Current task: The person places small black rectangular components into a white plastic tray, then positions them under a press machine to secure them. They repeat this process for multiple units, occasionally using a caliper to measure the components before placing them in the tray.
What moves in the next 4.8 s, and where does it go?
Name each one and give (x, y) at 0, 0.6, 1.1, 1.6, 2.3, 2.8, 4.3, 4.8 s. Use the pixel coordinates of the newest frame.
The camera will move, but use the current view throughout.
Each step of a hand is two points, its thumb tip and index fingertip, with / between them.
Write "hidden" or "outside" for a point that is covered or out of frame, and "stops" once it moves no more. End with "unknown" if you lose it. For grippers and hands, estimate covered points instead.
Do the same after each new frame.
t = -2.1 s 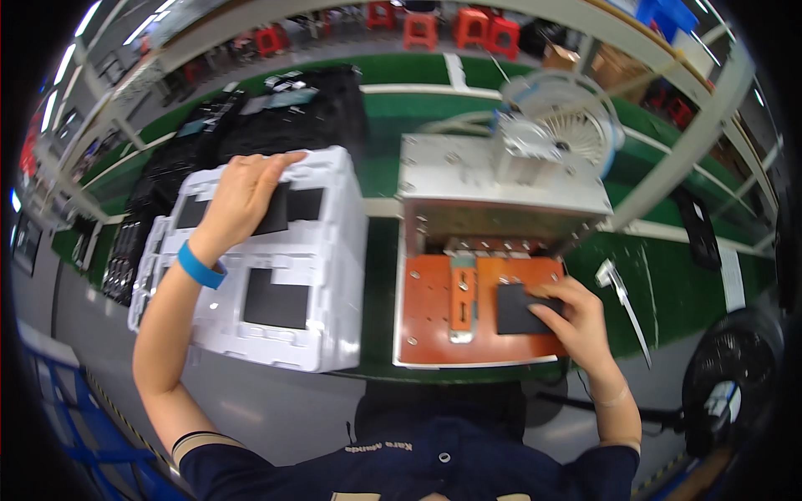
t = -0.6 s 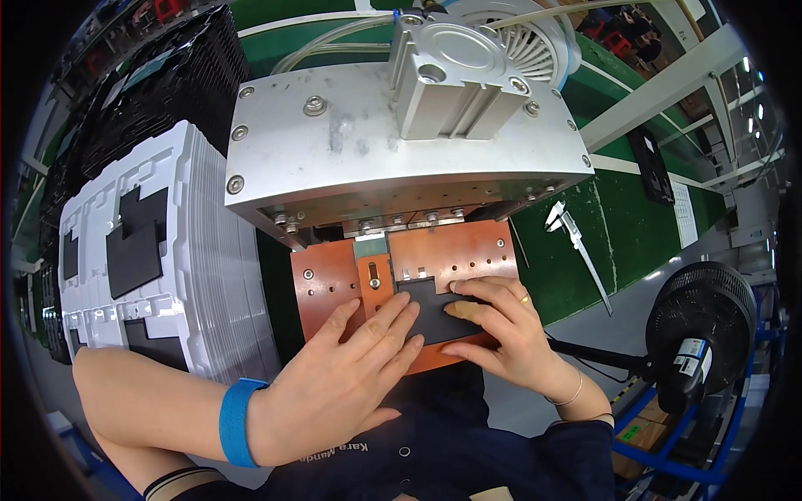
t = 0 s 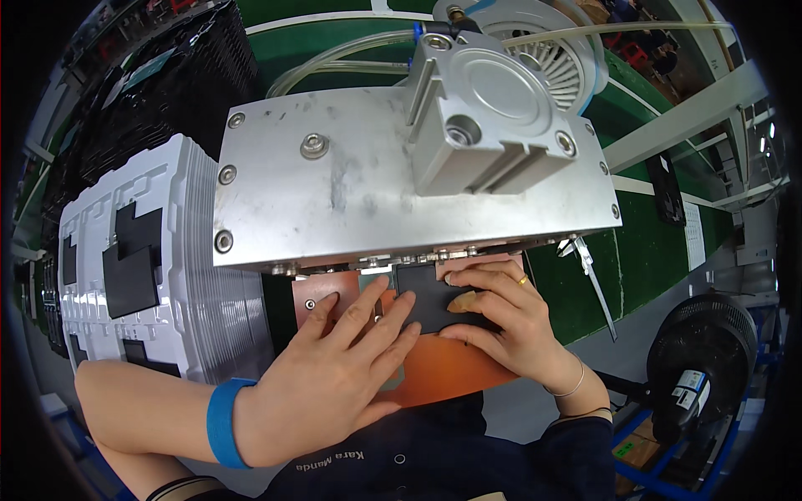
black rectangular component: (434, 298) (436, 312) (437, 316) (435, 306) (126, 268) (106, 246) (94, 252) (94, 252)
black rectangular component: (129, 281) (129, 281) (129, 281) (129, 281) (132, 280) (134, 280) (435, 345) (442, 338)
left hand: (391, 410)/(406, 333) (389, 413)/(407, 341) (388, 410)/(409, 341) (397, 406)/(419, 341) (112, 278)/(120, 246) (98, 256)/(88, 231) (391, 426)/(415, 367) (398, 431)/(412, 362)
right hand: (448, 334)/(459, 308) (447, 342)/(468, 322) (448, 344)/(469, 326) (453, 335)/(462, 310) (291, 378)/(275, 329) (162, 301)/(147, 266) (441, 318)/(425, 296) (456, 364)/(460, 330)

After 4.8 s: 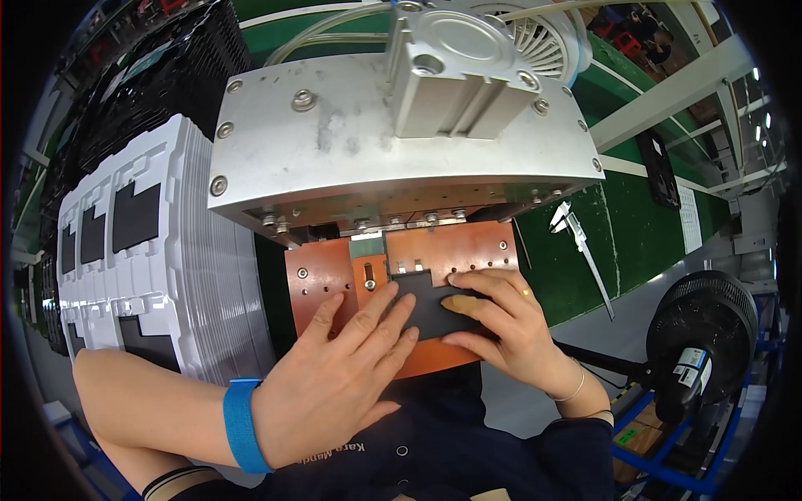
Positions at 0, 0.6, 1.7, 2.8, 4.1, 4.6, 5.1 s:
black rectangular component: (434, 307) (426, 267) (429, 285) (427, 297) (425, 271) (396, 338) (109, 348)
left hand: (393, 407)/(405, 334) (392, 386)/(401, 305) (389, 387)/(402, 314) (389, 391)/(403, 316) (403, 382)/(413, 312) (354, 378)/(324, 355) (101, 335)/(100, 356)
right hand: (450, 336)/(452, 301) (442, 307)/(448, 276) (443, 314)/(450, 285) (442, 319)/(454, 290) (447, 306)/(454, 281) (415, 375)/(445, 325) (186, 361)/(171, 302)

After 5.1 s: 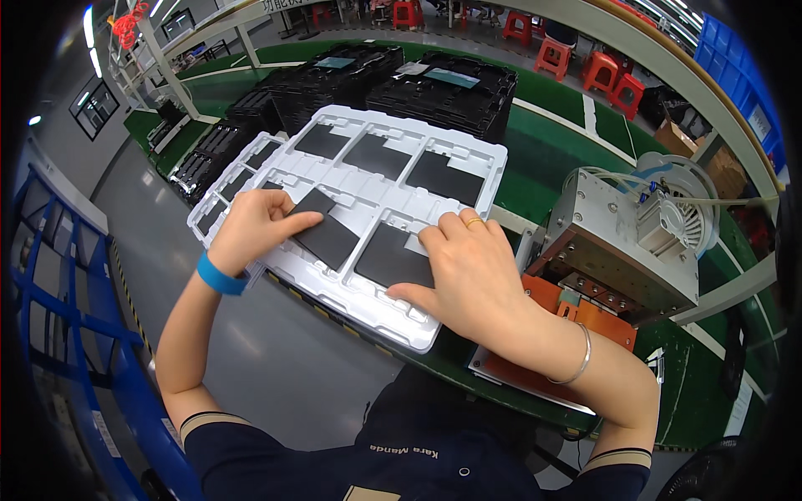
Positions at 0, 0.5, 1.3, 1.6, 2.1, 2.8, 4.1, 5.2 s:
black rectangular component: (393, 258) (387, 251) (577, 355) (577, 358) (576, 359) (591, 325) (583, 335) (585, 338)
black rectangular component: (271, 189) (276, 210) (423, 172) (385, 187) stops
left hand: (310, 217)/(284, 228) (297, 183)/(286, 186) (467, 188)/(451, 177) (508, 404)/(554, 364) (504, 411)/(551, 367) (526, 398)/(561, 345) (526, 401)/(562, 352) (522, 401)/(561, 354)
right hand: (403, 291)/(432, 247) (407, 271)/(422, 239) (578, 351)/(586, 340) (576, 356)/(576, 331) (573, 354)/(574, 329) (578, 359)/(592, 341) (576, 368)/(593, 358) (574, 369)/(594, 361)

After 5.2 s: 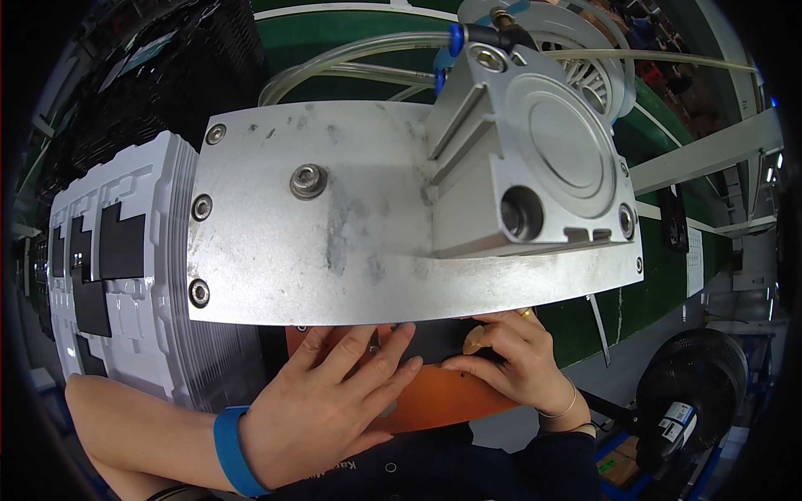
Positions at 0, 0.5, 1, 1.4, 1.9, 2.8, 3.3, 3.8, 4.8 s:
black rectangular component: (437, 341) (435, 342) (435, 343) (435, 346) (434, 345) (497, 355) (446, 409) (404, 372) (390, 355)
digital caliper: (597, 317) (597, 317) (597, 317) (597, 317) (597, 317) hidden hidden (578, 278) (529, 337)
left hand: (384, 445)/(411, 370) (385, 445)/(410, 372) (387, 445)/(410, 371) (384, 443)/(412, 371) (383, 442)/(409, 371) (436, 393)/(414, 373) (447, 436)/(441, 412) (404, 405)/(418, 365) (402, 384)/(409, 347)
right hand: (445, 372)/(470, 353) (446, 373)/(470, 354) (445, 372)/(469, 354) (445, 373)/(466, 356) (445, 372)/(470, 357) (511, 356)/(540, 338) (547, 326)/(587, 306) (563, 288)/(580, 274) (534, 373)/(577, 337)

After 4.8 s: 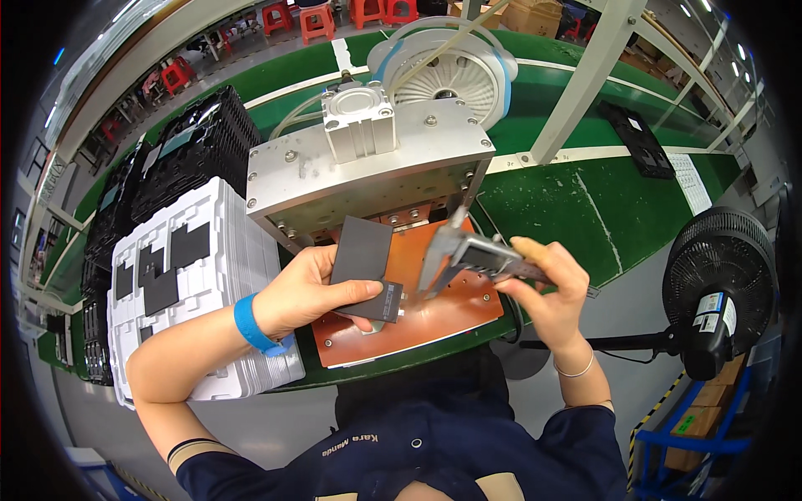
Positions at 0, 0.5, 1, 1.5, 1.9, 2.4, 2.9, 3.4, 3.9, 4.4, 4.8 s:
black rectangular component: (365, 266) (367, 266) (365, 265) (366, 263) (359, 281) (124, 346) (137, 362) hidden hidden hidden hidden
digital caliper: (489, 259) (477, 262) (476, 265) (471, 274) (528, 242) (570, 224) (560, 233) (578, 277) stops
small stack of white plastic trays: (108, 60) (108, 60) (108, 60) (108, 60) (108, 60) (108, 60) (108, 60) (119, 45) (131, 34) (110, 49) (108, 59)
left hand: (378, 287)/(386, 272) (378, 289)/(389, 274) (377, 287)/(385, 276) (379, 284)/(387, 272) (354, 296)/(363, 293) (127, 360)/(120, 336) (123, 347)/(115, 324) unknown
right hand: (499, 282)/(517, 237) (483, 287)/(497, 244) (483, 290)/(500, 245) (481, 298)/(496, 255) (529, 268)/(546, 229) (564, 226)/(575, 217) (555, 221)/(566, 208) (509, 230)/(515, 216) (505, 241)/(511, 227) (175, 29)/(149, 2) (167, 27)/(150, 12)

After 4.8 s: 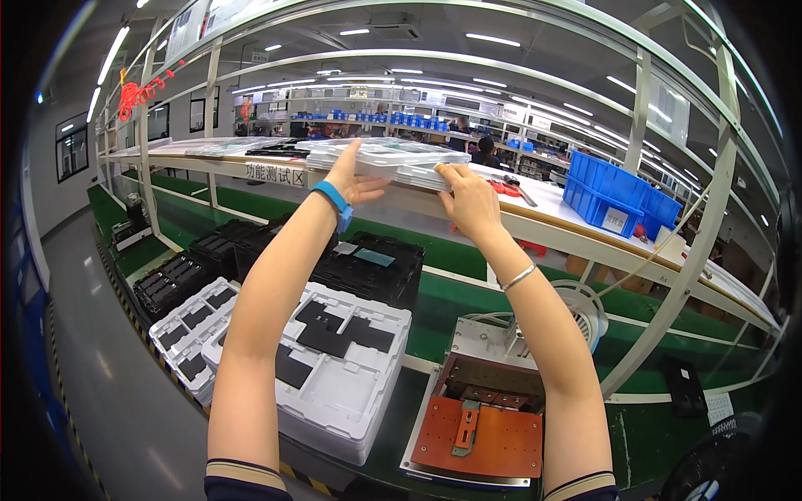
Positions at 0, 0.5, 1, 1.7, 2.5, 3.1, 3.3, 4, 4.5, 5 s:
small stack of white plastic trays: (388, 163) (376, 169) (369, 176) (367, 183) (366, 184) (365, 185) (366, 185) (365, 184) (366, 170) (372, 165)
left hand: (361, 133)/(365, 164) (344, 155)/(344, 167) (327, 179)/(328, 187) (323, 201)/(325, 206) (324, 212)/(324, 212) (322, 209)/(324, 210) (323, 210)/(324, 211) (322, 198)/(323, 202) (361, 154)/(356, 166) (280, 149)/(280, 161)
right hand: (444, 194)/(440, 171) (446, 191)/(459, 180) (423, 202)/(410, 202) (418, 220)/(403, 215) (416, 230)/(403, 220) (431, 217)/(402, 215) (437, 215)/(405, 212) (426, 218)/(415, 215) (441, 178)/(436, 180) (439, 186)/(440, 187)

